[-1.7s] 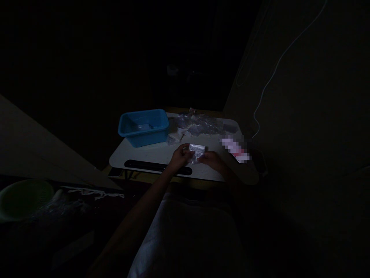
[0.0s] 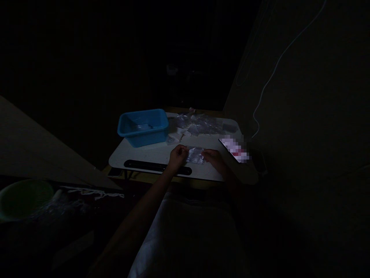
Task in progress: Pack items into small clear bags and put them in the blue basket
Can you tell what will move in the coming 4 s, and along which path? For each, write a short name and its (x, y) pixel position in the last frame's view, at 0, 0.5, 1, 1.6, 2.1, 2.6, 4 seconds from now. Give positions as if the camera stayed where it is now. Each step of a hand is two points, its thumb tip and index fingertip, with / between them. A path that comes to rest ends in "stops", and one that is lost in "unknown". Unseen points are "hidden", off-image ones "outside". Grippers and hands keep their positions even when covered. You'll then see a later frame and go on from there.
right hand: (201, 152)/(203, 158) (201, 149)/(202, 154) (200, 150)/(201, 156) (200, 149)/(199, 156) (199, 150)/(196, 153) (200, 149)/(198, 154) (200, 152)/(200, 156)

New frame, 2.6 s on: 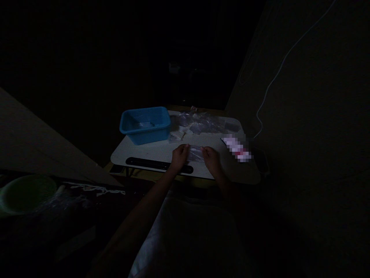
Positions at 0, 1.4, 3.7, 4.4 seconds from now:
small clear plastic bag: (196, 153) (196, 154) (144, 126) (145, 129)
left hand: (188, 145)/(190, 149) (188, 147)/(188, 150) (142, 130)/(143, 130) (142, 131)/(144, 132)
right hand: (201, 148)/(199, 153) (202, 151)/(202, 154) (148, 124)/(154, 127) (154, 134)/(148, 133)

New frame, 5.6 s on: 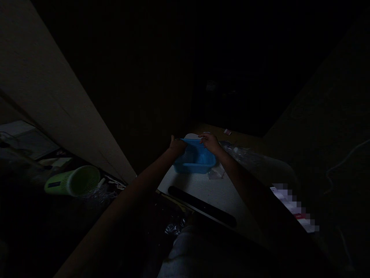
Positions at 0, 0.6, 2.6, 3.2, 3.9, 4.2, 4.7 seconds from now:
larger clear plastic bag: hidden (240, 167) (241, 187) (258, 167) (241, 194) stops
left hand: (186, 148)/(187, 149) (236, 183)/(241, 179) (231, 179)/(232, 174) (239, 162)/(240, 161) (224, 196)/(227, 195) (233, 204)/(235, 201) (234, 210)/(227, 187)
right hand: (203, 140)/(197, 137) (248, 183)/(244, 175) unknown

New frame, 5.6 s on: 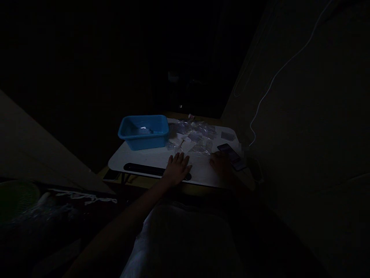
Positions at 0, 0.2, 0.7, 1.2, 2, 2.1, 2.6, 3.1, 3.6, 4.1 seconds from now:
right hand: (212, 159)/(211, 157) (210, 157)/(211, 158) (216, 153)/(216, 155) (220, 153)/(221, 155) (213, 158)/(209, 156) (208, 158)/(203, 157) (194, 157)/(190, 158) (194, 153)/(191, 147) (190, 150)/(189, 145) (194, 148)/(192, 144)

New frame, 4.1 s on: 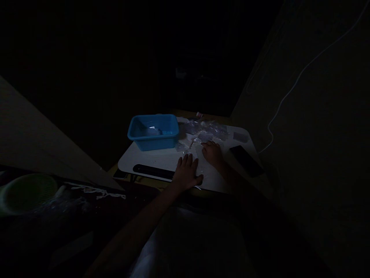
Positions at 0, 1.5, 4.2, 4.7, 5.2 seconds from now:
left hand: (202, 177)/(197, 160) (186, 158)/(178, 147) (198, 166)/(199, 158) stops
right hand: (204, 149)/(201, 145) (230, 163)/(225, 155) (220, 155)/(218, 147) (218, 159)/(211, 147) (215, 158)/(208, 147)

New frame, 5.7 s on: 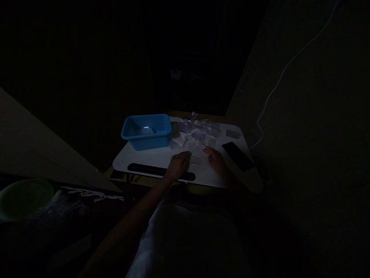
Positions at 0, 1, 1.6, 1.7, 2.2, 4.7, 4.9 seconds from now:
larger clear plastic bag: (198, 155) (199, 154) (204, 159) (205, 163) (205, 168) (207, 161) (208, 162)
left hand: (187, 158)/(191, 154) (193, 159)/(195, 151) (192, 162)/(197, 155) (192, 181)/(198, 163) (191, 179)/(197, 175) (196, 165)/(195, 163) (196, 165)/(196, 159)
right hand: (210, 157)/(202, 147) (205, 157)/(201, 147) (220, 164)/(215, 154) (222, 167)/(217, 157) (225, 173)/(219, 162) (224, 163)/(221, 163) (225, 162)/(222, 160)

